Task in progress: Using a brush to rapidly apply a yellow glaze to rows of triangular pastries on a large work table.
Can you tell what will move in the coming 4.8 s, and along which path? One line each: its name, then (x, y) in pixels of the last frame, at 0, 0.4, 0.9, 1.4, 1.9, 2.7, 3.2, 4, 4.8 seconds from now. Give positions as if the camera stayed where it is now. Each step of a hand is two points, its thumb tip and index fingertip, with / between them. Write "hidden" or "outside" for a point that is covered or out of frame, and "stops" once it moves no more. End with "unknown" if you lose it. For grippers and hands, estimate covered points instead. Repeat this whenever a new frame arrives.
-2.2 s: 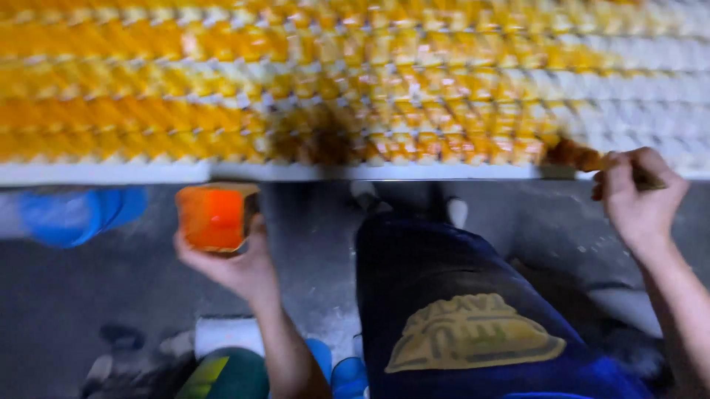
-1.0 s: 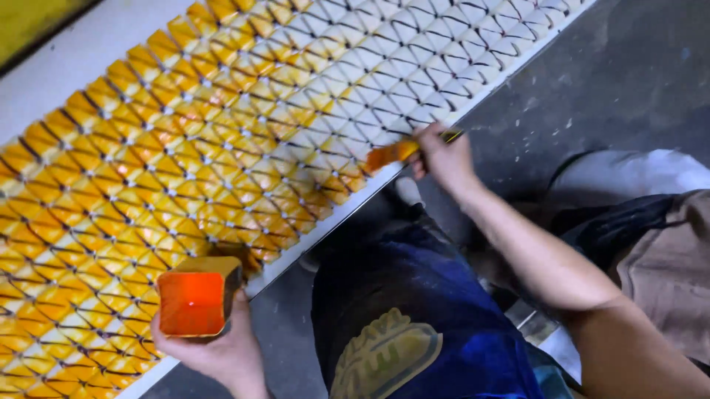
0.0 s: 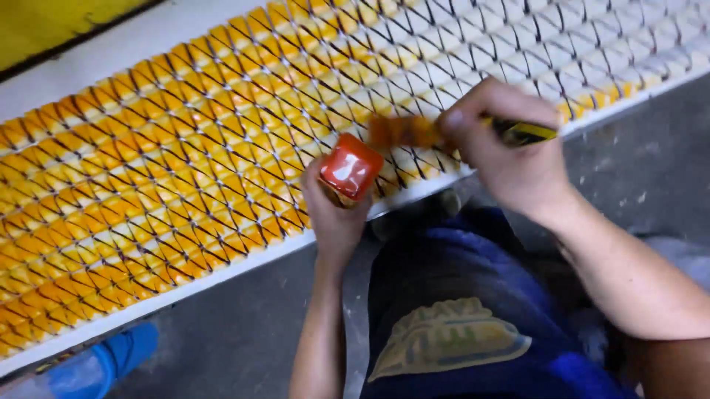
square container of orange glaze: (349, 170) (335, 170) (307, 176) (316, 198) (333, 224) (297, 225) (364, 203) (317, 239) (327, 208)
yellow-handled pastry brush: (449, 132) (341, 188) (431, 132) (624, 70) (543, 95) (580, 67) (588, 45) (321, 159) (340, 127)
left hand: (373, 184)/(324, 158) (359, 193)/(317, 165) (333, 187)/(281, 170) (345, 206)/(291, 197) (366, 221)/(308, 227) (329, 225)/(271, 230) (393, 200)/(339, 207) (350, 233)/(294, 247) (359, 205)/(302, 212)
right hand: (438, 114)/(444, 129) (336, 198)/(336, 187) (446, 109)/(440, 122) (662, 50)/(651, 65) (540, 105)/(536, 113) (576, 67)/(573, 81) (597, 38)/(586, 41) (317, 160)/(321, 161) (338, 122)/(346, 129)

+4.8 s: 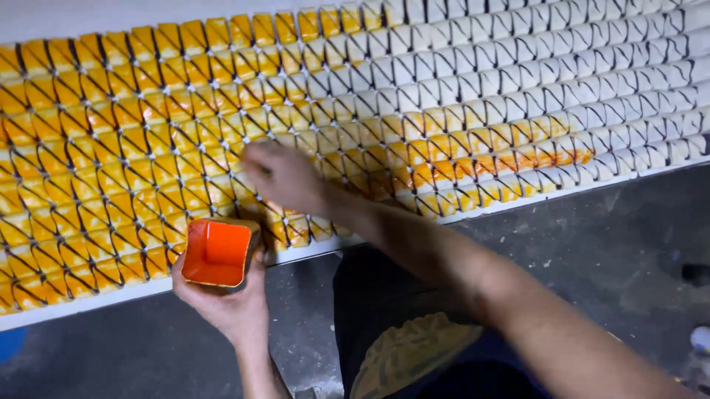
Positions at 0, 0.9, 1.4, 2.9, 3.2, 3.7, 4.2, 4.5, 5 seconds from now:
square container of orange glaze: (219, 254) (263, 255) (263, 246) (247, 232) (240, 223) (257, 215) (286, 228) (263, 241) (284, 227)
yellow-handled pastry brush: (255, 166) (360, 135) (383, 99) (230, 234) (277, 211) (350, 80) (348, 79) (347, 79) (483, 40)
left hand: (259, 254)/(186, 256) (301, 255)/(234, 257) (300, 251)/(231, 247) (264, 247)/(220, 239) (270, 229)/(201, 225) (285, 222)/(220, 216) (316, 231)/(255, 227) (297, 240)/(228, 241) (318, 230)/(253, 224)
right hand: (254, 161)/(263, 169) (366, 144)/(363, 133) (388, 90)/(386, 95) (215, 271)/(230, 263) (275, 194)/(280, 201) (350, 70)/(365, 82) (571, 32)/(563, 36) (346, 81)/(347, 89) unknown

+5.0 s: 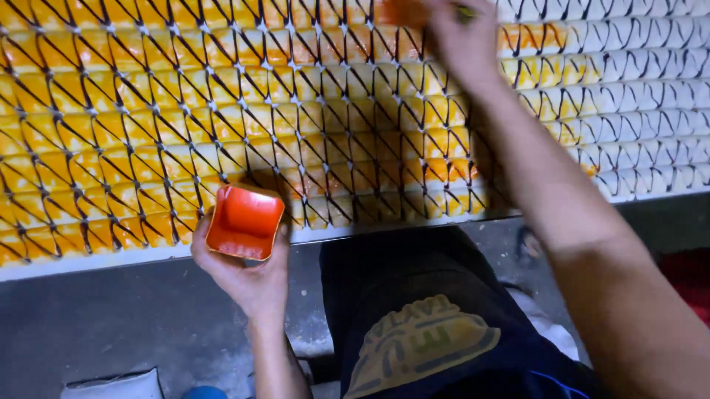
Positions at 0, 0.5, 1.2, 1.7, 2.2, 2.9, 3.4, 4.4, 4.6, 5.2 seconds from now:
square container of orange glaze: (245, 224) (320, 228) (276, 223) (342, 212) (312, 195) (441, 204) (485, 134) (466, 171) (478, 164) (476, 188)
yellow-handled pastry brush: (504, 26) (649, 4) outside outside outside outside outside (533, 204) (531, 169) (641, 43)
left hand: (285, 229)/(208, 219) (352, 234)/(285, 225) (315, 231)/(238, 221) (374, 217)/(309, 210) (344, 206)/(279, 190) (468, 213)/(420, 197) (497, 167)/(463, 124) (477, 195)/(457, 156) (490, 189)/(463, 146) (497, 203)/(453, 181)

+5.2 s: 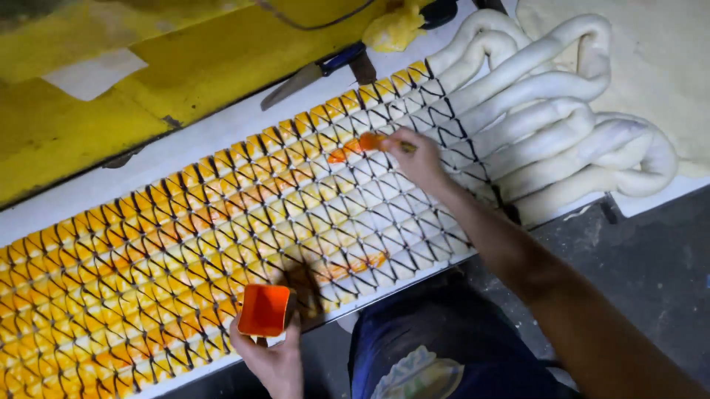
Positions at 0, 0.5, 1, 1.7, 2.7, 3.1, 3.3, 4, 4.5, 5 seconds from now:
square container of orange glaze: (266, 310) (274, 300) (261, 320) (268, 338) (289, 341) (266, 364) (238, 370) (239, 346) (277, 332) (264, 339)
yellow-handled pastry brush: (386, 144) (339, 166) (449, 87) (297, 160) (459, 140) (383, 163) (242, 244) (353, 223) (435, 181) (299, 280)
left hand: (294, 316)/(240, 312) (303, 309)/(248, 298) (292, 324)/(238, 320) (302, 335)/(243, 335) (320, 342)/(265, 337) (300, 368)/(242, 368) (268, 374)/(212, 371) (266, 355)/(217, 341) (305, 341)/(252, 330) (289, 351)/(239, 334)
right hand: (390, 141)/(391, 144) (339, 176)/(340, 184) (433, 81)/(437, 90) (294, 162)/(294, 162) (463, 131)/(458, 133) (375, 162)/(371, 165) (238, 244)/(242, 244) (359, 222)/(361, 221) (436, 186)/(437, 194) (297, 282)/(303, 275)

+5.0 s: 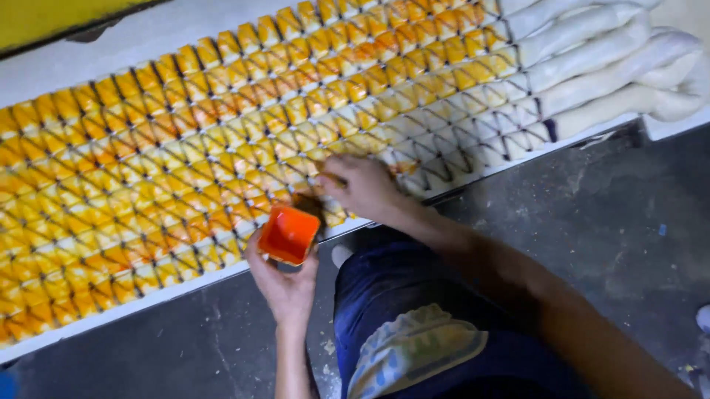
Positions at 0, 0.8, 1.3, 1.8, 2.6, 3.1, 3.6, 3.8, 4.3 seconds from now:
square container of orange glaze: (290, 235) (282, 233) (292, 229) (297, 231) (279, 231) (273, 230) (145, 284) (145, 286) (229, 227)
yellow-handled pastry brush: (330, 175) (302, 231) (470, 152) (387, 181) (386, 205) (483, 181) (261, 254) (333, 225) (499, 140)
left hand: (315, 249)/(263, 227) (299, 252)/(253, 220) (319, 241)/(265, 219) (327, 241)/(270, 226) (311, 239)/(255, 224) (307, 237)/(246, 225) (193, 275)/(106, 292) (196, 273)/(114, 290) (266, 231)/(195, 224)
right hand: (327, 176)/(333, 171) (297, 223)/(302, 225) (487, 144)/(482, 148) (395, 203)/(390, 200) (390, 210)/(389, 209) (477, 181)/(483, 185) (261, 259)/(260, 257) (340, 225)/(340, 227) (488, 140)/(484, 144)

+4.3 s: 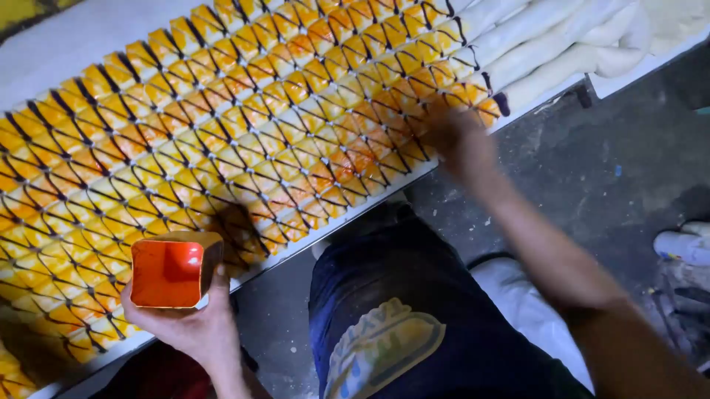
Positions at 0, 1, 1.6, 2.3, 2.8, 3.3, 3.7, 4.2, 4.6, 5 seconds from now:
square container of orange glaze: (173, 273) (220, 268) (207, 275) (226, 267) (199, 278) (219, 275) (239, 262) (213, 256) (219, 252) (225, 263)
yellow-handled pastry brush: (446, 124) (488, 54) (414, 116) (504, 101) (485, 134) (506, 136) (457, 50) (343, 91) (310, 92) outside
left hand: (217, 267)/(131, 280) (261, 269)/(189, 268) (250, 278)/(174, 275) (263, 269)/(191, 268) (243, 281)/(166, 280) (259, 276)/(187, 274) (280, 262)/(208, 263) (256, 264)/(180, 260) (255, 255)/(189, 248) (264, 260)/(194, 266)
right hand: (435, 126)/(432, 131) (477, 56)/(475, 56) (419, 129)/(415, 120) (486, 112)/(482, 115) (477, 146)/(475, 148) (500, 152)/(500, 152) (454, 56)/(453, 66) (348, 98)/(341, 102) (317, 86)/(314, 87) outside

